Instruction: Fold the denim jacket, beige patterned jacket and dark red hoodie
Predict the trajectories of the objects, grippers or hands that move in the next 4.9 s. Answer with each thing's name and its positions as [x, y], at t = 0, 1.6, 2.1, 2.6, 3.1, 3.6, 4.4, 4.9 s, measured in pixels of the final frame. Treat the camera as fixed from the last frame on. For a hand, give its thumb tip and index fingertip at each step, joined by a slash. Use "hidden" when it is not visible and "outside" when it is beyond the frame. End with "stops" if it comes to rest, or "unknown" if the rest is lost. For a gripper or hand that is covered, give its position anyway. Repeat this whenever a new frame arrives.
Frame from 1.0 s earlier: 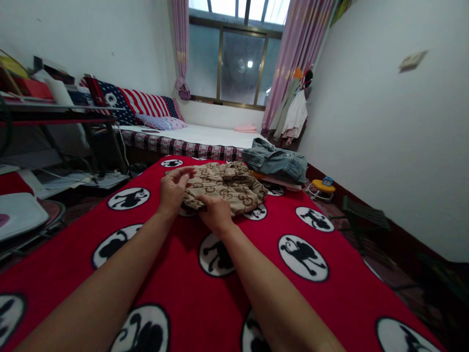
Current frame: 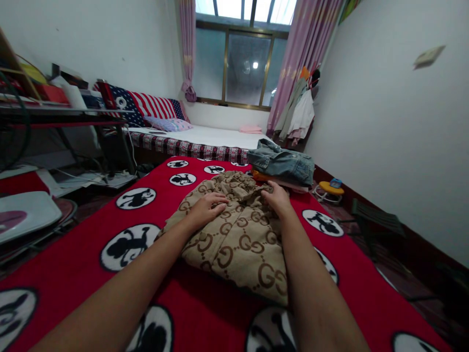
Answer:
beige patterned jacket: [233, 231] [229, 234] [228, 235] [228, 234] [234, 235] [232, 233] [229, 228] [224, 218]
right hand: [261, 190]/[265, 184] [266, 200]/[259, 199] [265, 200]/[259, 198] [265, 200]/[259, 198] [267, 199]/[261, 196] [261, 193]/[265, 184] unknown

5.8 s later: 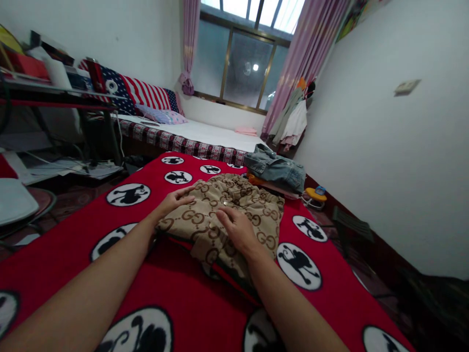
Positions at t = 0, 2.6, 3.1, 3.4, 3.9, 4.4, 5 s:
beige patterned jacket: [223, 221] hidden [274, 168] [271, 168] [198, 154] [152, 162] [158, 166]
blue denim jacket: [276, 168] hidden hidden hidden [215, 129] [171, 150] [175, 150]
dark red hoodie: hidden hidden hidden hidden [255, 155] [216, 165] [213, 197]
pale pink printed sweatshirt: [281, 192] hidden hidden hidden [236, 126] [196, 126] [217, 141]
left hand: [196, 198]/[196, 187] [197, 195]/[194, 194] [198, 195]/[195, 196] [200, 195]/[197, 194] [186, 187]/[174, 178] [172, 181]/[174, 174] [176, 181]/[151, 175]

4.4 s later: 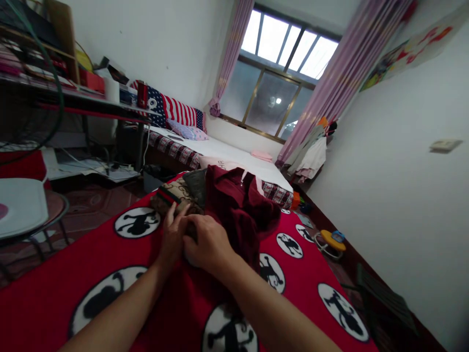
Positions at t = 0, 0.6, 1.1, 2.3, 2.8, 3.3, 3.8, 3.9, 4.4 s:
beige patterned jacket: [173, 198] [177, 199] [201, 168] [217, 207] stops
blue denim jacket: [195, 186] [199, 185] [214, 173] [213, 174] hidden hidden hidden hidden hidden
dark red hoodie: [240, 210] [226, 239] [221, 245] [219, 270] [208, 269] stops
pale pink printed sweatshirt: [229, 167] [247, 185] [247, 185] hidden [237, 184] [226, 182] [215, 179] stops
mustard yellow garment: hidden hidden hidden hidden [254, 217] [248, 203] [242, 188] stops
left hand: [187, 218]/[190, 207] [191, 215]/[167, 203] [202, 191]/[202, 173] unknown
right hand: [194, 232]/[189, 223] [227, 233]/[239, 221] [217, 242]/[225, 221] [198, 254]/[200, 253] [202, 251]/[204, 253] [201, 249]/[204, 251] [203, 249]/[205, 250] [203, 249]/[205, 251] [218, 251]/[223, 257]

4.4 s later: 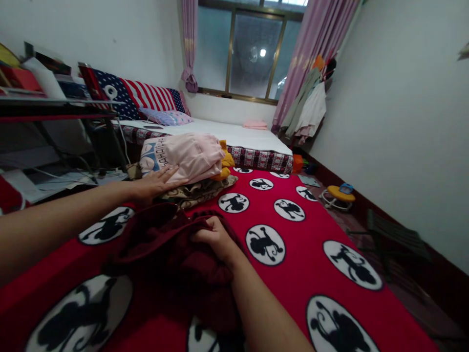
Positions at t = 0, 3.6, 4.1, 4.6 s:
dark red hoodie: [183, 259] [252, 259] hidden hidden
left hand: [158, 204]/[185, 182] [253, 305]/[253, 286] outside unknown
right hand: [190, 239]/[200, 243] [275, 215]/[276, 213] unknown

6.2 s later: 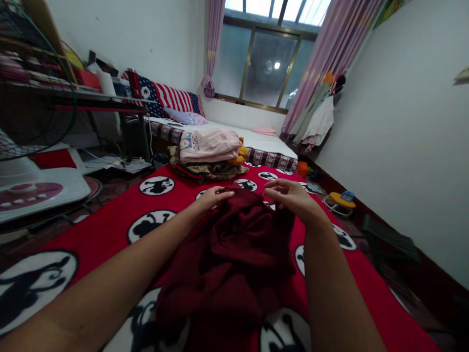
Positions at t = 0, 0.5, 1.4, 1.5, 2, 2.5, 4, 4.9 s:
left hand: [235, 191]/[231, 193] [236, 191]/[230, 203] [229, 211]/[235, 203] [229, 211]/[235, 203] [230, 211]/[235, 203] [230, 211]/[236, 203] [224, 211]/[237, 202] unknown
right hand: [263, 191]/[263, 190] [248, 213]/[248, 206] [262, 205]/[262, 201] [262, 205]/[262, 200] [262, 204]/[261, 201] [262, 205]/[261, 201] [291, 220]/[301, 212] [334, 234]/[331, 229]

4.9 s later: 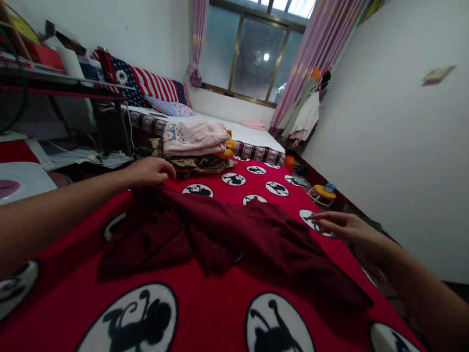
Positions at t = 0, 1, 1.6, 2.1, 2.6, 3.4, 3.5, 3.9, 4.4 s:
dark red hoodie: hidden [231, 240] [231, 240] [239, 207] [237, 207] [228, 196] [229, 195] [227, 194] [229, 233]
right hand: [316, 223]/[313, 219] [289, 252]/[283, 245] [307, 250]/[296, 250] [268, 217]/[259, 207] [265, 228]/[266, 227] [247, 214]/[260, 207] [240, 215]/[257, 207] [279, 207]/[271, 197] [303, 260]/[289, 252]

